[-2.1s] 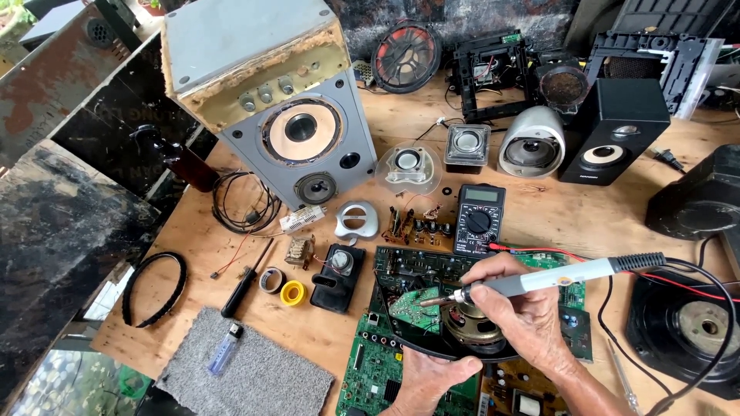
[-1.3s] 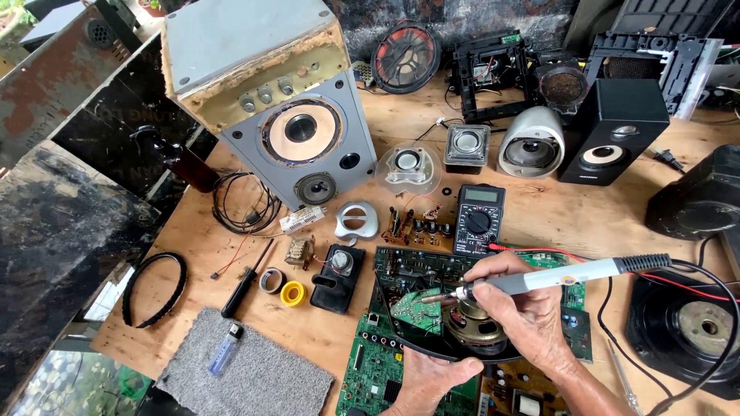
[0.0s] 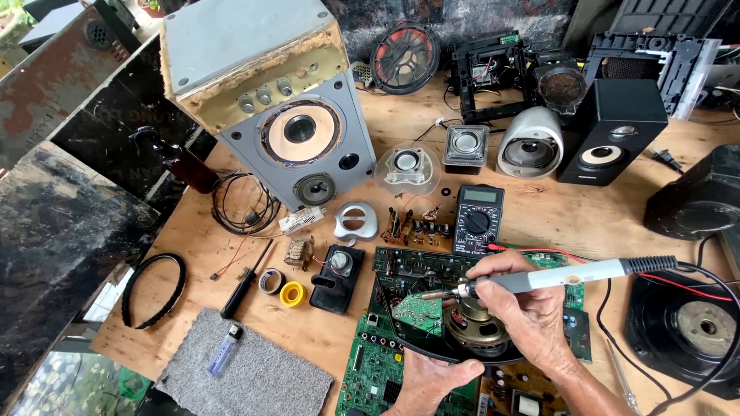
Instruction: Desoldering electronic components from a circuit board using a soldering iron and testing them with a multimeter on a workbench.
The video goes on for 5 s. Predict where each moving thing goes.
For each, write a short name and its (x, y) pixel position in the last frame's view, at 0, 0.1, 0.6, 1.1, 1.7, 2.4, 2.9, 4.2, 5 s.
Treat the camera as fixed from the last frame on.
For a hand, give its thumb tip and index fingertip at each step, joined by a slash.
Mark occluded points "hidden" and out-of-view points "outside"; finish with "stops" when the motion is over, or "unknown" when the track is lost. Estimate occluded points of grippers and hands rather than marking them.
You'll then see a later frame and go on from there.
gray and white soldering iron: (549, 277) (549, 277) (554, 280) (545, 279) (539, 280) (540, 279) (536, 280) (528, 278) (526, 275)
left hand: (481, 355)/(459, 293) (482, 355)/(457, 292) (481, 355)/(454, 295) (480, 357)/(450, 295) (478, 356)/(444, 293) (479, 356)/(459, 297) (482, 358)/(456, 296) (484, 356)/(449, 302) (480, 360)/(437, 314)
right hand: (483, 282)/(474, 278) (484, 281)/(475, 277) (485, 284)/(476, 279) (477, 285)/(470, 282) (475, 286)/(465, 284) (476, 283)/(466, 280) (474, 286)/(465, 283) (468, 285)/(459, 283) (468, 284)/(459, 284)

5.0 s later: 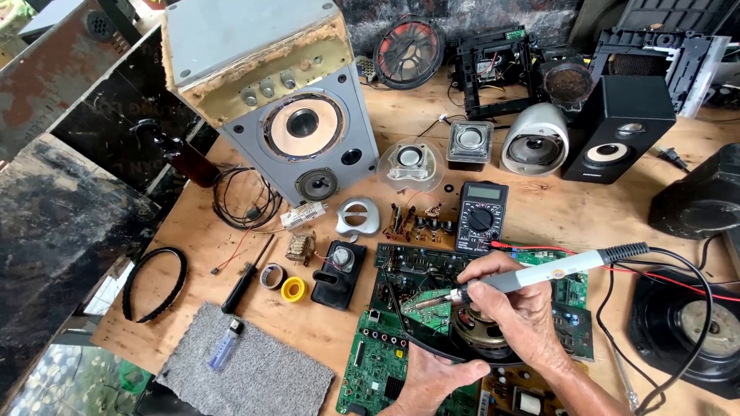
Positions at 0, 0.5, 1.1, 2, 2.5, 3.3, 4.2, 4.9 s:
left hand: (483, 359)/(439, 312) (483, 357)/(438, 316) (489, 357)/(461, 299) (486, 355)/(450, 304) (486, 355)/(450, 289) (484, 355)/(449, 293) (488, 358)/(460, 299) (489, 358)/(464, 306)

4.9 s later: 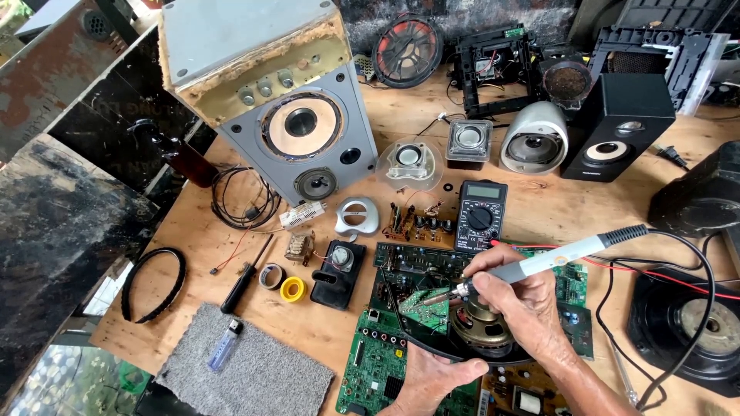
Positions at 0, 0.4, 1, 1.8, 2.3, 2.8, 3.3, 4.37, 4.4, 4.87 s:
gray and white soldering iron: (535, 265) (536, 265) (539, 263) (539, 262) (534, 262) (528, 264) (525, 264) (519, 267) (519, 267) (529, 262)
left hand: (488, 355)/(463, 304) (487, 356)/(461, 295) (486, 355)/(460, 294) (486, 353)/(460, 295) (483, 353)/(451, 293) (484, 352)/(449, 293) (483, 352)/(450, 296) (483, 351)/(456, 300) stops

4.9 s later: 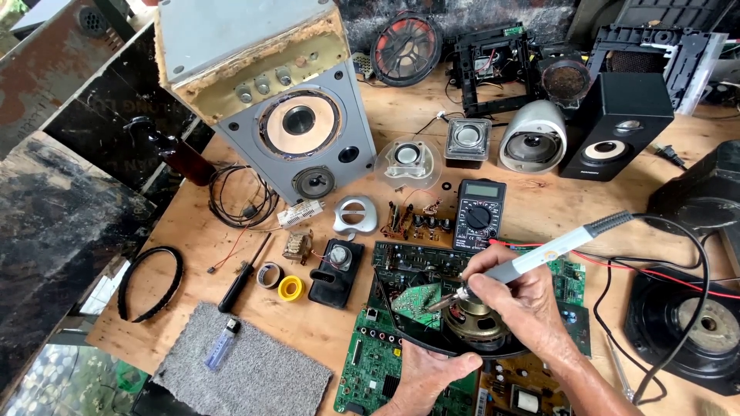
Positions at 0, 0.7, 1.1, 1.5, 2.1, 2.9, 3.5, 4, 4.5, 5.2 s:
gray and white soldering iron: (527, 261) (530, 261) (532, 261) (532, 258) (603, 282) (558, 402) (552, 384) (553, 383) (604, 353) (616, 332)
black speaker panel with driver and circuit board: (449, 320) (448, 321) (449, 321) (449, 321) (452, 324) (460, 318) (460, 322) (458, 323) (453, 317) (454, 345)
left hand: (481, 348)/(453, 302) (482, 350)/(453, 296) (481, 349)/(452, 297) (477, 351)/(433, 318) (438, 336)/(452, 283) (387, 318)/(452, 275) (395, 321)/(460, 284) (397, 324)/(462, 289) (379, 310)/(452, 277) (376, 305)/(434, 291)
right hand: (474, 277)/(469, 284) (474, 277)/(468, 283) (477, 275)/(470, 282) (476, 272)/(470, 280) (524, 275)/(513, 256) (516, 393)/(505, 360) (515, 373)/(499, 345) (518, 369)/(509, 342) (534, 350)/(540, 318) (565, 333)/(548, 307)

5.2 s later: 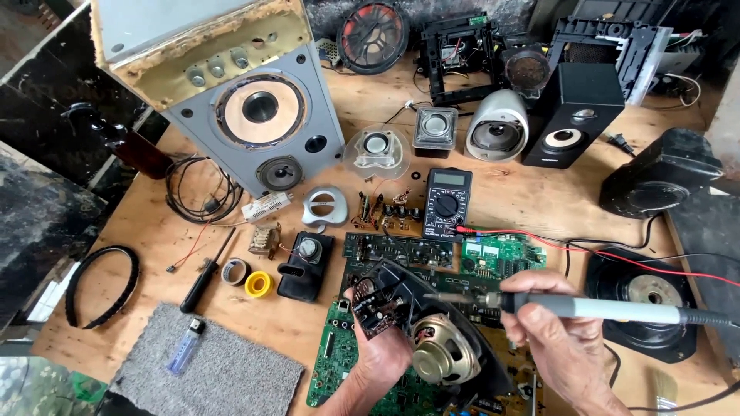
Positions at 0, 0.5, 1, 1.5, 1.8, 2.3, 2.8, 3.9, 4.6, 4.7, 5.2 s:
gray and white soldering iron: (575, 307) (561, 321) (572, 262) (595, 266) (597, 277) (617, 275) (621, 324) (520, 288) (510, 282) (510, 281) (500, 272)
black speaker panel with driver and circuit board: (425, 329) (418, 308) (444, 242) (477, 251) (481, 264) (489, 279) (488, 287) (475, 287) stops
left hand: (347, 295)/(405, 278) (340, 282)/(400, 267) (368, 215)/(414, 200) (413, 245)/(430, 236) (421, 262)/(433, 257) (432, 272)/(441, 257) (428, 281)/(436, 268) (423, 284)/(431, 272) (423, 283)/(430, 279) (423, 282)/(423, 289) (421, 283)/(432, 275)
right hand: (529, 311)/(513, 287) (507, 311)/(501, 278) (510, 254)/(531, 222) (532, 260)/(550, 231) (534, 271)/(549, 244) (564, 263)/(567, 244) (574, 315)/(562, 296) (477, 293)/(475, 282) (468, 288)/(471, 282) (468, 288)/(470, 279) (464, 279)/(467, 276)

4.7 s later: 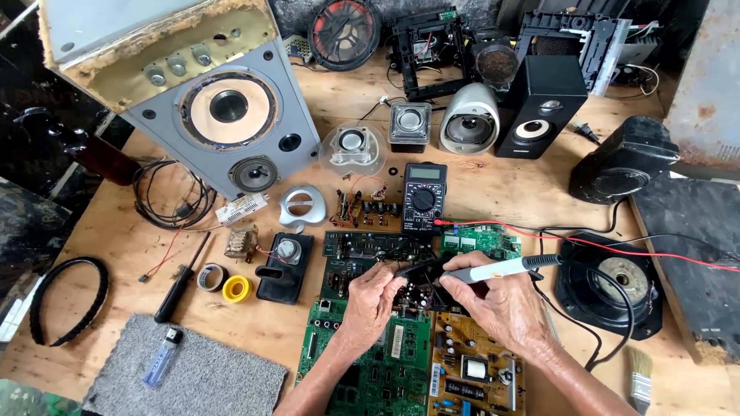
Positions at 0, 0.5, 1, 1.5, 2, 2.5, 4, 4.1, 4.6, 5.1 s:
gray and white soldering iron: (486, 272) (476, 263) (472, 247) (474, 249) (477, 250) (478, 250) (469, 255) (472, 257) (497, 257) (511, 263)
left hand: (402, 278)/(402, 284) (400, 278)/(410, 270) (401, 277)/(407, 276) (401, 278)/(411, 270) (398, 279)/(408, 271) (400, 279)/(410, 270) (401, 278)/(404, 280) (400, 278)/(399, 288) (402, 278)/(402, 284) (403, 278)/(405, 279)
right hand: (445, 280)/(447, 272) (441, 272)/(444, 269) (437, 260)/(441, 265) (440, 259)/(442, 258) (439, 261)/(441, 258) (441, 261)/(441, 258) (434, 273)/(440, 259) (435, 275)/(443, 266) (458, 272)/(462, 268) (468, 271)/(470, 267)

